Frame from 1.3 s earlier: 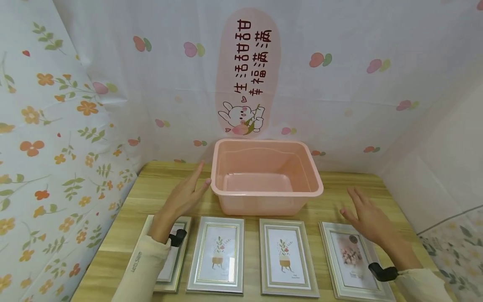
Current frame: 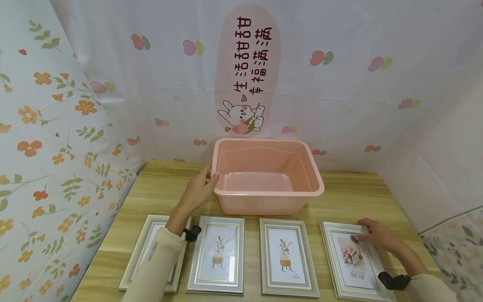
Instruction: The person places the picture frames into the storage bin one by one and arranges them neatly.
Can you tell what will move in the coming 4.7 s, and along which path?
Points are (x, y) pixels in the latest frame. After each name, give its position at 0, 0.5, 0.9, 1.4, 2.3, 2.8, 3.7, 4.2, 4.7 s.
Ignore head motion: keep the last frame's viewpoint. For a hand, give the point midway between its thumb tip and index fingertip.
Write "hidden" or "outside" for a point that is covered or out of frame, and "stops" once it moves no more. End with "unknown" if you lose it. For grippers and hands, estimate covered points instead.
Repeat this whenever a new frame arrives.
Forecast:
white picture frame with pink flower photo: (355, 260) (356, 258) (356, 258) (358, 255) (358, 205) (367, 175) (360, 137) (342, 136) (323, 148)
right hand: (360, 230) (362, 232) (363, 228) (365, 222) (388, 186) (401, 161) (399, 127) (377, 126) (354, 137)

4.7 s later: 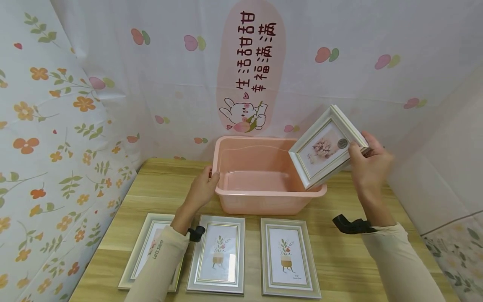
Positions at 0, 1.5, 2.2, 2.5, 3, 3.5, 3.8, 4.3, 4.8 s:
white picture frame with pink flower photo: (327, 148) (306, 166) stops
right hand: (359, 136) (325, 154) (322, 164) (322, 168) (321, 168) (343, 180) (333, 196) (312, 221) (302, 229)

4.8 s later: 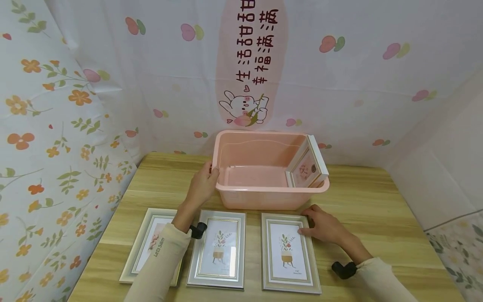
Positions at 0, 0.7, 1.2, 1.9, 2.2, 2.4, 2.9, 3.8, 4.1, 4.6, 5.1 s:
beige picture frame with plant drawing: (290, 253) (288, 253) (294, 252) (304, 230) (317, 214) (328, 197) (336, 148) (298, 151) (298, 151) (302, 156) (301, 158)
right hand: (303, 224) (305, 224) (314, 226) (332, 205) (356, 188) (370, 175) (380, 150) (332, 145) (328, 145) (329, 144) (319, 144)

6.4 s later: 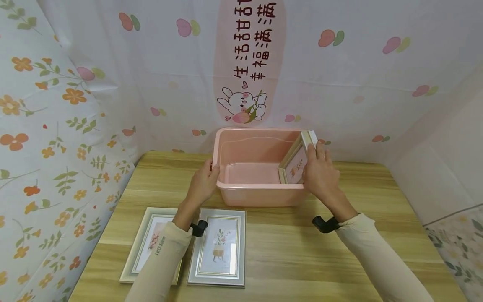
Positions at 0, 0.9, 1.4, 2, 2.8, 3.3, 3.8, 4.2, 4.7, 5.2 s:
left hand: (220, 164) (219, 163) (221, 165) (221, 165) (217, 186) (217, 215) (213, 216) (214, 214) (214, 216) (214, 222)
right hand: (313, 154) (315, 161) (316, 162) (319, 165) stops

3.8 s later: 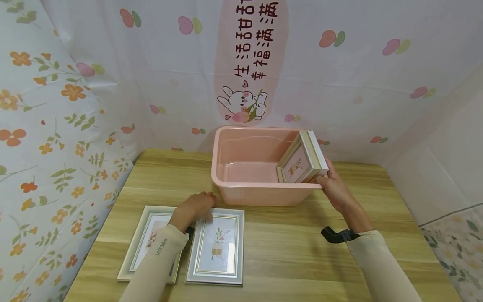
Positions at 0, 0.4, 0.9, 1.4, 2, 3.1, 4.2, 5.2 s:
silver-white picture frame with plant drawing: (217, 245) (217, 244) (216, 245) (218, 250) (230, 246) (266, 150) (285, 133) (288, 164)
left hand: (212, 215) (213, 212) (213, 215) (213, 221) (224, 215) (249, 107) (282, 88) (298, 135)

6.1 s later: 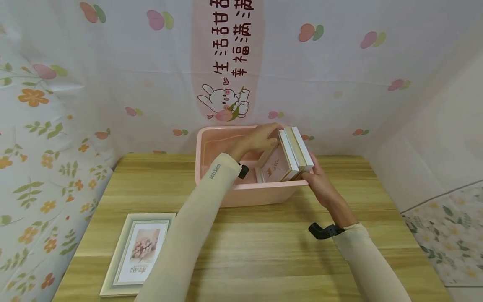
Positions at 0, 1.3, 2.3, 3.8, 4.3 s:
cream picture frame with pink flower photo: (141, 253) (141, 253) (137, 244) (132, 236) (128, 237)
left hand: (284, 132) (158, 195) (174, 212) (175, 208) (175, 202)

